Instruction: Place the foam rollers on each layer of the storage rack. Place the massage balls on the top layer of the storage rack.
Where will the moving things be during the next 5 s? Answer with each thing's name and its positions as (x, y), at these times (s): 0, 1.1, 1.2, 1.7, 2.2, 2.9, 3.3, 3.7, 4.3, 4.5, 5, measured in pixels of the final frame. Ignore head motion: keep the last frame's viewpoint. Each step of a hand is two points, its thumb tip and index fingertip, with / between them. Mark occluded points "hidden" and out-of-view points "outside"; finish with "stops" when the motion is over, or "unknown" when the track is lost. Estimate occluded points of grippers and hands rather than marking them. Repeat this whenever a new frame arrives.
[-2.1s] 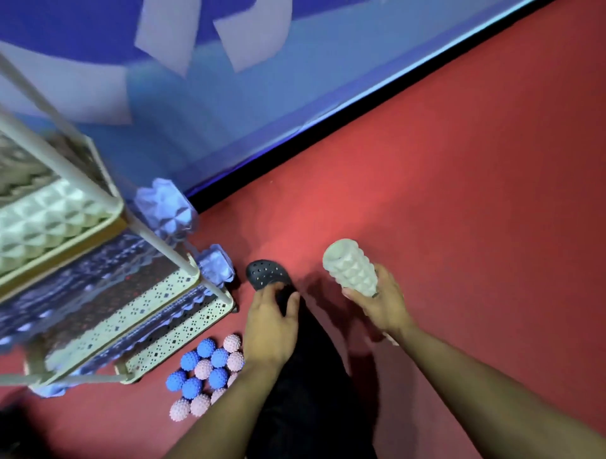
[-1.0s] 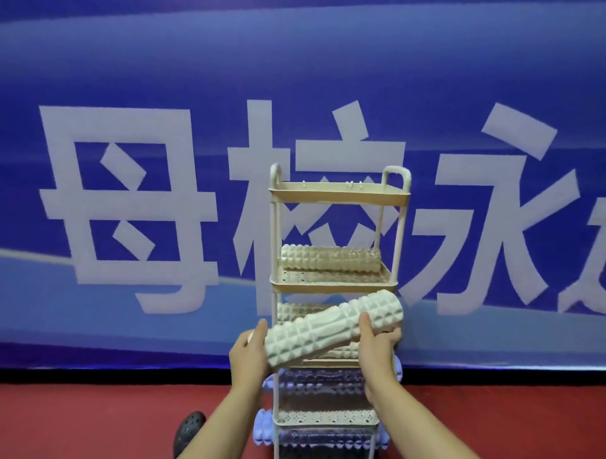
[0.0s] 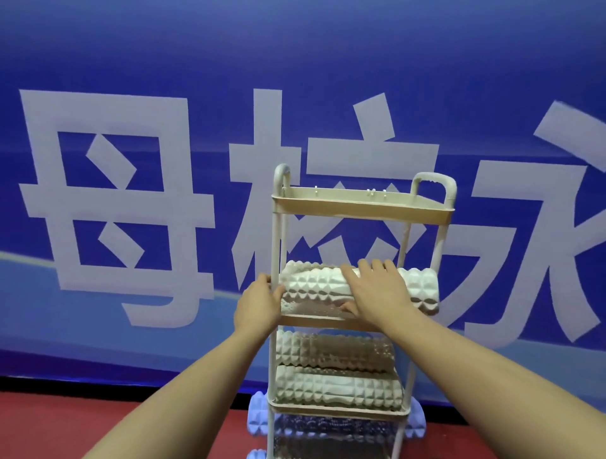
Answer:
white foam roller: (358, 291) (348, 301) stops
pink spiky massage ball: hidden hidden outside outside outside outside outside outside outside outside (309, 369)
pink spiky massage ball: outside outside outside outside outside outside outside outside outside outside (348, 373)
pink spiky massage ball: outside outside outside outside outside outside outside outside outside outside (302, 337)
pink spiky massage ball: outside outside outside outside outside outside outside outside outside outside (360, 337)
left hand: (282, 284)/(271, 281) outside/(282, 442) outside outside outside outside outside outside outside outside (295, 316)/(320, 334)
right hand: (341, 300)/(347, 261) (345, 430)/(349, 392) outside outside outside outside outside outside outside outside (367, 329)/(346, 311)

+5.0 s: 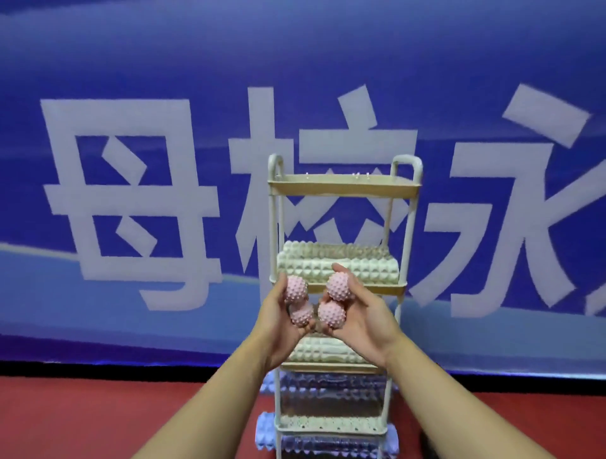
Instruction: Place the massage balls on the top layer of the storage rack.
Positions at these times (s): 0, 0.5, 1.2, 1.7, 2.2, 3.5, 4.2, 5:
pink spiky massage ball: (301, 313) hidden hidden (293, 175) stops
pink spiky massage ball: (331, 314) (332, 247) (333, 178) stops
pink spiky massage ball: (294, 289) (307, 160) (316, 177) stops
pink spiky massage ball: (340, 286) (345, 157) (348, 178) (348, 178) hidden hidden hidden hidden
pink spiky massage ball: outside outside outside outside outside outside (339, 446) (359, 167)
blue spiky massage ball: outside outside outside outside outside outside (314, 428) (312, 166)
left hand: (288, 273)/(309, 287) (319, 158)/(303, 156) (317, 169)/(308, 158) (317, 341)/(310, 322) outside outside (311, 433)/(307, 411) (319, 168)/(307, 153)
right hand: (344, 278)/(329, 267) (339, 160)/(345, 152) (342, 172)/(345, 159) (340, 341)/(338, 323) outside outside (336, 453)/(342, 442) (354, 169)/(361, 153)

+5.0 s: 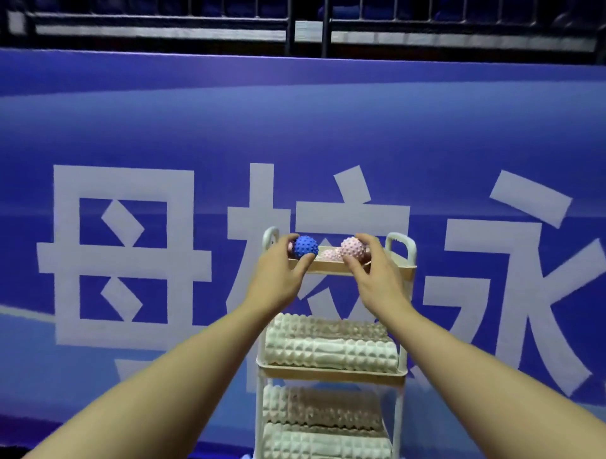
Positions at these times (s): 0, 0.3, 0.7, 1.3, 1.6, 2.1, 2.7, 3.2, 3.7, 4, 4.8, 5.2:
blue spiky massage ball: outside outside outside outside outside outside outside outside outside (278, 395) (313, 249) (317, 255)
blue spiky massage ball: outside outside outside outside outside outside outside outside outside (335, 405) (356, 253) (354, 254)
left hand: (312, 251)/(301, 235) (303, 259)/(294, 236) (304, 272)/(296, 245) (303, 394)/(299, 370) outside outside outside outside outside (293, 398)/(278, 383) (319, 250)/(306, 240) (315, 249)/(311, 241)
right hand: (348, 253)/(355, 237) (352, 255)/(357, 251) (343, 274)/(353, 251) (347, 407)/(345, 384) outside outside outside outside outside (326, 411)/(336, 393) (352, 250)/(367, 247) (352, 253)/(365, 250)

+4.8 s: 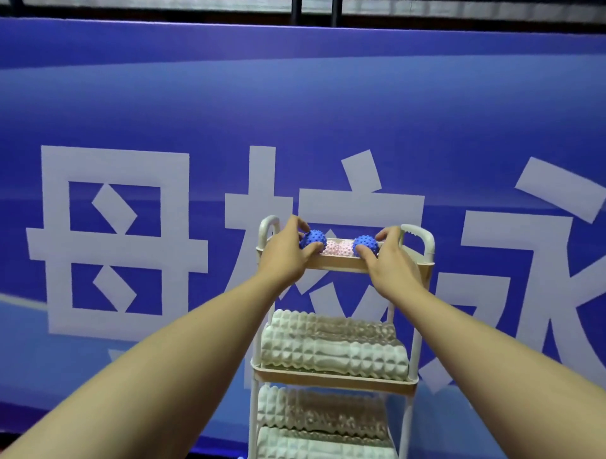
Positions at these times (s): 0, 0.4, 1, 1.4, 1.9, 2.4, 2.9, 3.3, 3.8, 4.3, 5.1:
blue spiky massage ball: (365, 247) (362, 248) (364, 249) (391, 249) stops
left hand: (322, 242)/(308, 231) (318, 241)/(314, 231) (320, 245)/(321, 239) (316, 278)/(313, 252) outside outside outside outside outside outside outside
right hand: (359, 243)/(377, 240) (359, 246)/(374, 244) (370, 246)/(367, 247) (366, 266)/(366, 250) outside outside outside outside outside outside outside

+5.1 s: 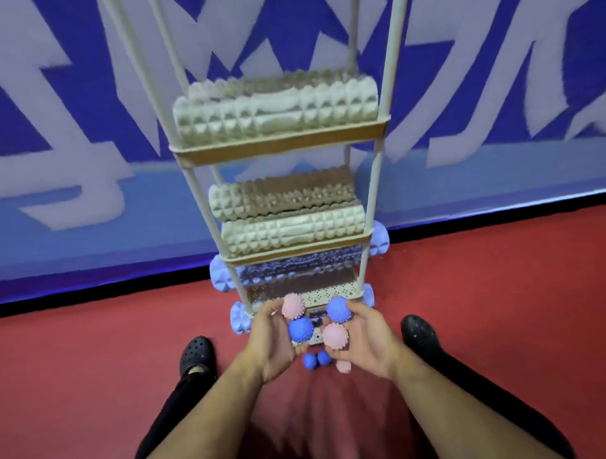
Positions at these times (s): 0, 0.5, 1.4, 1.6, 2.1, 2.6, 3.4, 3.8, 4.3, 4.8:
pink spiky massage ball: (335, 336) (306, 87) hidden hidden outside stops
pink spiky massage ball: (293, 306) (175, 21) outside stops
pink spiky massage ball: (344, 365) (344, 365) (344, 365) (344, 365) (344, 365) (344, 365) (344, 365) (338, 363) (330, 373) (332, 349)
blue spiky massage ball: (301, 329) (198, 88) hidden hidden outside stops
blue spiky massage ball: (339, 309) (296, 0) outside outside stops
blue spiky massage ball: (310, 361) (310, 361) (310, 361) (310, 361) (310, 361) (310, 361) (310, 361) (309, 360) (300, 360) (292, 330)
blue spiky massage ball: (324, 358) (324, 358) (324, 358) (324, 358) (324, 358) (324, 358) (324, 358) (324, 358) (326, 356) (331, 321)
left hand: (290, 303)/(313, 304) outside/(206, 31) outside outside (236, 17)/outside (293, 333)/(288, 315) (315, 363)/(309, 348) (314, 363)/(304, 354) (308, 358)/(299, 357) (285, 318)/(297, 329)
right hand: (342, 302)/(326, 309) outside outside outside (297, 30)/outside (340, 336)/(345, 313) (332, 365)/(336, 346) (331, 367)/(332, 342) (324, 356)/(325, 352) (336, 320)/(322, 332)

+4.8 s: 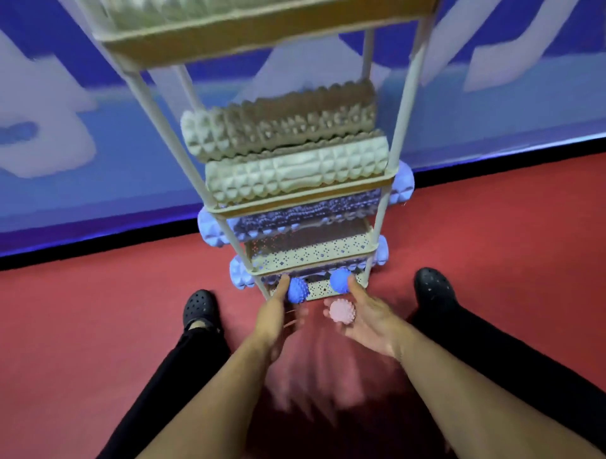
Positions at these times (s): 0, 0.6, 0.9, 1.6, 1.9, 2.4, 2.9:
pink spiky massage ball: (342, 311) (391, 60) hidden hidden hidden hidden hidden
blue spiky massage ball: (296, 290) (101, 9) hidden hidden hidden hidden hidden
blue spiky massage ball: (341, 280) outside hidden hidden hidden outside hidden
left hand: (288, 277)/(302, 289) outside/(147, 10) unknown

